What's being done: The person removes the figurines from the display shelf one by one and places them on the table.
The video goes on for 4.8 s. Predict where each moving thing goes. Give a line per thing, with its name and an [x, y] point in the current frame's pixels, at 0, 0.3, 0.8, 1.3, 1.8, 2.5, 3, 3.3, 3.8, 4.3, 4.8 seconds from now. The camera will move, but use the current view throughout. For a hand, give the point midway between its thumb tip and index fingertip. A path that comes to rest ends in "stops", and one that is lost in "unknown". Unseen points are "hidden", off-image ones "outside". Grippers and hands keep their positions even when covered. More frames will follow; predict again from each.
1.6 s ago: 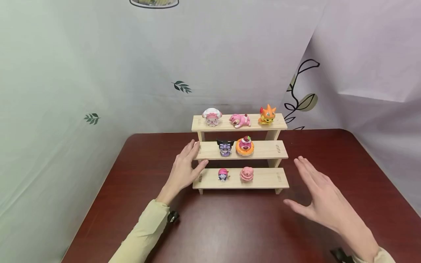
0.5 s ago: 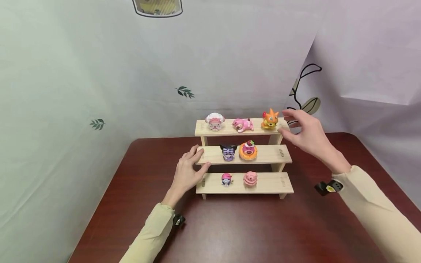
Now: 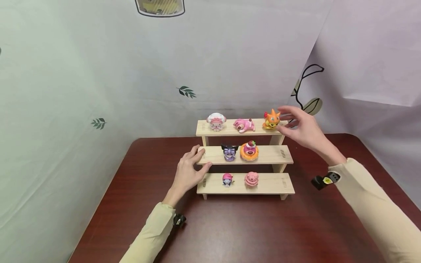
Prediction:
orange spiky-headed figurine: [272, 121] [272, 120] [272, 120] [273, 120] [273, 124] [273, 137] [266, 157] [261, 167] [255, 179] [245, 194] [231, 206]
right hand: [276, 118] [272, 118] [270, 117] [270, 118] [271, 123] [272, 138] [264, 159] [259, 169] [253, 181] [241, 197] [228, 210]

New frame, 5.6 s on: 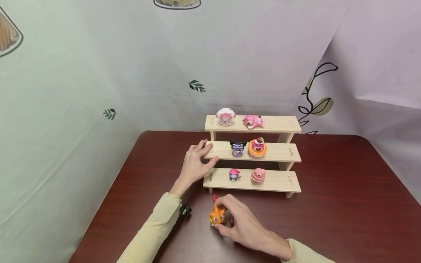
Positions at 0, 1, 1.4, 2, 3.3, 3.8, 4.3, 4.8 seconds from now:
orange spiky-headed figurine: [218, 215] [202, 220] stops
right hand: [211, 221] [196, 226] [195, 226] [193, 226] [195, 224] [205, 219] [225, 202] [253, 163]

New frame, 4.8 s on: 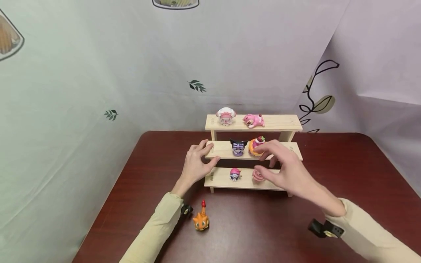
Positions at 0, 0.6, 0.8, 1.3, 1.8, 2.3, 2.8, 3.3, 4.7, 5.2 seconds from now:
right hand: [253, 162] [269, 133] [269, 128] [265, 122] [262, 119] [259, 121] [256, 122] [256, 121] [259, 122] [261, 126]

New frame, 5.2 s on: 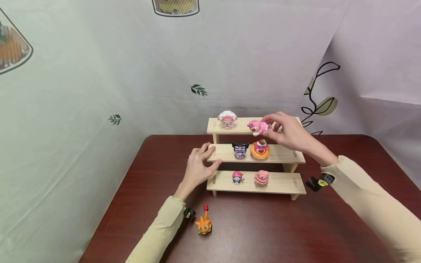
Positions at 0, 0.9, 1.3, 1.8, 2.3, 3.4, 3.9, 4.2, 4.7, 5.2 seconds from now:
pink lying bear figurine: [259, 128] [258, 144] [258, 157] [254, 174] [249, 189] [236, 210] [234, 217] [230, 219] [228, 220] [227, 220]
right hand: [262, 129] [261, 146] [260, 159] [255, 177] [250, 193] [237, 213] [234, 220] [230, 221] [228, 222] [227, 223]

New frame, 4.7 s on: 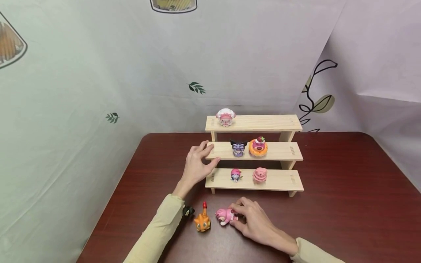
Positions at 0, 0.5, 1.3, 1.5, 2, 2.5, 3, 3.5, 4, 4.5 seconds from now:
right hand: [226, 219] [226, 220] [224, 223] [224, 224] [227, 223] [234, 217] [240, 191] [243, 168] [245, 146] [242, 128]

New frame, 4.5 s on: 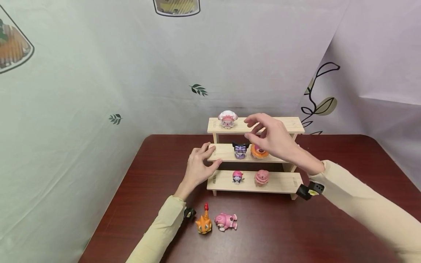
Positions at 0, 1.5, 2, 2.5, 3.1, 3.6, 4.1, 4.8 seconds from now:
white and pink sheep figurine: [228, 119] [228, 119] [227, 120] [227, 120] [227, 119] [227, 120] [228, 122] [229, 130]
right hand: [244, 129] [233, 117] [228, 117] [225, 118] [224, 118] [224, 119] [224, 122] [225, 130]

